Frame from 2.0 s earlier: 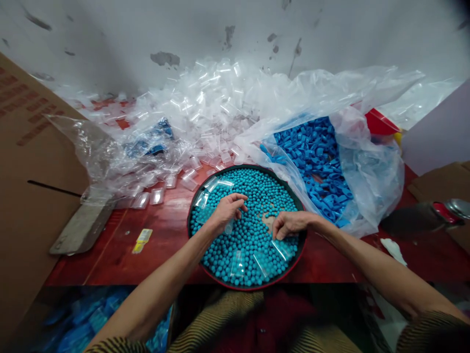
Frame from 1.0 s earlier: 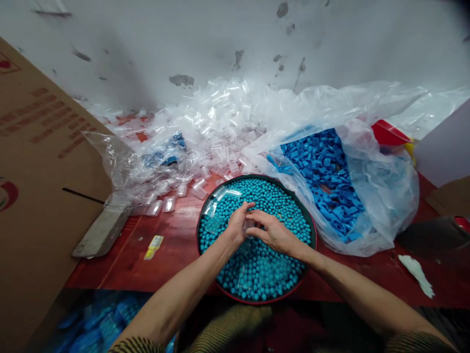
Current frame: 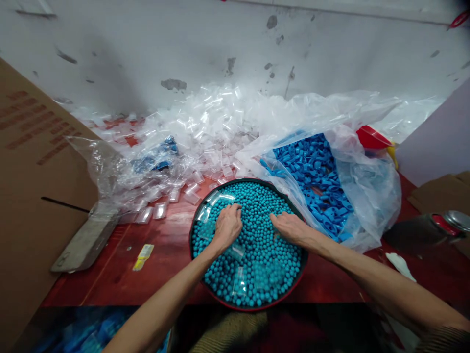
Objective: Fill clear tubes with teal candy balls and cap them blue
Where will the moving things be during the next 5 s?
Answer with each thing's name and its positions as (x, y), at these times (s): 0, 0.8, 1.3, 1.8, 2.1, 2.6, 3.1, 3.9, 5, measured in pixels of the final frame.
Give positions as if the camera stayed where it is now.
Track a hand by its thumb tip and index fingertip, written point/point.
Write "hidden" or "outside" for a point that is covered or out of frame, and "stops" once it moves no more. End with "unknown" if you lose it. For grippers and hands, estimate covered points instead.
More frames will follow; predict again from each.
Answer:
clear plastic tube: hidden hidden (237, 253) (247, 230) hidden hidden hidden hidden hidden
left hand: (242, 212)/(246, 210) (249, 216)/(250, 209) (232, 258)/(243, 245) (249, 240)/(251, 226) (238, 226)/(239, 214) (236, 229)/(244, 220) (284, 288)/(285, 263) (218, 239)/(217, 229) (241, 216)/(239, 208)
right hand: (280, 226)/(274, 224) (267, 230)/(264, 225) (296, 260)/(299, 269) (254, 238)/(245, 227) (278, 221)/(276, 225) (258, 235)/(248, 217) unknown

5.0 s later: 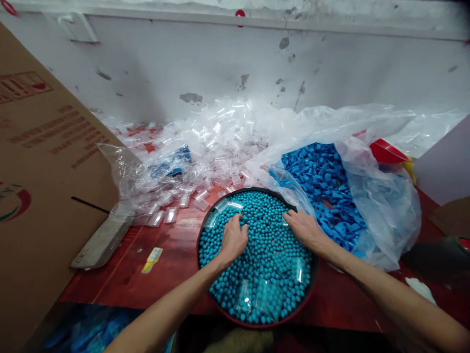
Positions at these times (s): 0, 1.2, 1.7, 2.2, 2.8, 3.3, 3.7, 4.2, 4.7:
clear plastic tube: hidden hidden hidden (270, 234) (252, 232) (273, 264) hidden hidden hidden
left hand: (249, 225)/(247, 217) (253, 262)/(262, 256) (226, 227)/(225, 216) (233, 220)/(238, 215) (250, 238)/(253, 228) (270, 271)/(275, 265) (268, 280)/(277, 274) (233, 262)/(233, 242) (239, 251)/(239, 234)
right hand: (287, 227)/(283, 224) (266, 286)/(263, 271) (233, 211)/(234, 206) (276, 235)/(275, 235) (254, 241)/(248, 227) (296, 267)/(275, 266) (234, 220)/(225, 223) (244, 224)/(240, 220) (261, 247)/(255, 242)

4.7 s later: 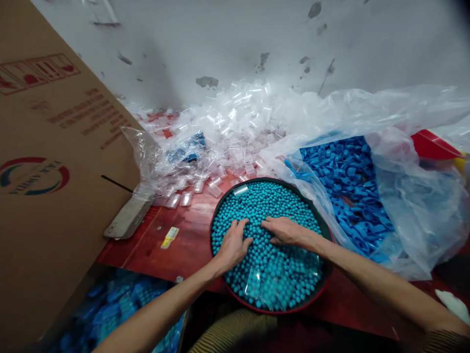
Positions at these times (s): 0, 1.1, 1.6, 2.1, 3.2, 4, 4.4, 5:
left hand: (249, 239)/(250, 222) (242, 226)/(246, 218) (285, 255)/(287, 243) (257, 233)/(262, 226) (262, 249)/(266, 243) (264, 235)/(263, 233) (262, 218)/(257, 218) (269, 227)/(262, 221)
right hand: (271, 237)/(265, 231) (240, 198)/(241, 190) (243, 204)/(238, 203) unknown

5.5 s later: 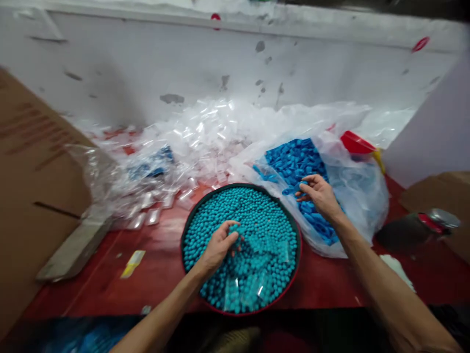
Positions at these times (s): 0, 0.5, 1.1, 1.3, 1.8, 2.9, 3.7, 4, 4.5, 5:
clear plastic tube: (236, 234) (228, 241) (226, 241) (227, 241) (228, 242) (234, 248) (152, 264) (106, 265) stops
blue cap: (304, 184) (251, 217) (236, 230) (235, 228) (228, 231) (233, 233) (159, 254) (116, 252) stops
clear plastic tube: hidden hidden hidden hidden hidden hidden hidden (242, 242) (250, 232) (231, 239)
left hand: (239, 235)/(237, 228) (233, 238)/(232, 231) (229, 238)/(229, 233) (232, 239)/(231, 230) (232, 239)/(230, 222) (236, 237)/(238, 227) (160, 244)/(156, 231) (233, 248)/(239, 235) (246, 232)/(250, 228) (235, 230)/(235, 226)
right hand: (297, 190)/(298, 184) (247, 224)/(245, 214) (240, 234)/(233, 231) (241, 229)/(237, 226) (233, 232)/(230, 235) (229, 263)/(232, 224) (262, 251)/(248, 241) (256, 248)/(247, 240) (259, 233)/(240, 227) (301, 211)/(303, 199)

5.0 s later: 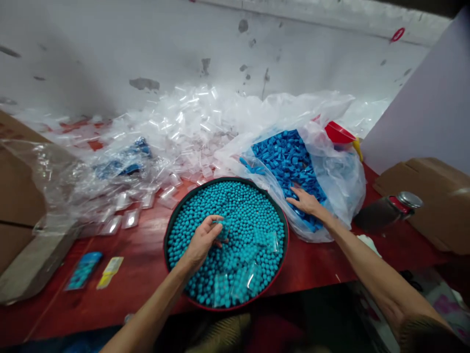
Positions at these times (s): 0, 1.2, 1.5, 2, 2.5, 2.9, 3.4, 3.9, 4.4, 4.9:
bunch of blue caps: (294, 199) (247, 203) stops
blue cap: hidden hidden hidden (290, 224) (246, 215) (236, 216) (222, 221) (222, 225) (222, 219) (215, 216)
left hand: (224, 223)/(224, 219) (225, 225)/(223, 221) (220, 222)/(220, 217) (224, 223)/(224, 217) (222, 227)/(222, 222) (222, 227)/(223, 223) (223, 227)/(223, 214) (224, 227)/(223, 220) (225, 225)/(223, 208) (222, 215)/(221, 212)
right hand: (290, 198)/(291, 187) (267, 183)/(269, 178) (269, 201)/(266, 191) (285, 218)/(282, 212) (250, 221)/(246, 215) (238, 221)/(234, 214) (233, 226)/(223, 221) (232, 230)/(223, 222) (222, 234)/(220, 212) (215, 242)/(211, 210)

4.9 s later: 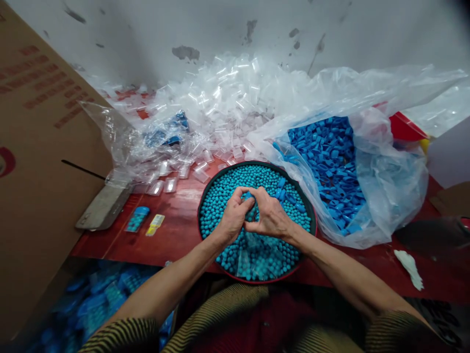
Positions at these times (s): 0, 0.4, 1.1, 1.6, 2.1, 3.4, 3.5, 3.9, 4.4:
clear plastic tube: (250, 211) (194, 211) (169, 202) stops
blue cap: (248, 198) (196, 198) (174, 193) stops
blue cap: hidden hidden hidden (259, 202) (256, 201) (257, 214) (257, 211) (253, 210) (252, 212)
left hand: (257, 198)/(255, 195) (201, 202)/(198, 192) (257, 217)/(259, 211) (252, 211)/(250, 206) (253, 214)/(253, 205) (253, 216)/(253, 205) stops
right hand: (245, 221)/(244, 192) (249, 254)/(244, 225) (258, 215)/(253, 213) (269, 203)/(268, 205) (255, 205)/(247, 198) (260, 219)/(249, 207) (261, 216)/(252, 205) (261, 213)/(255, 211) (259, 216)/(258, 224)

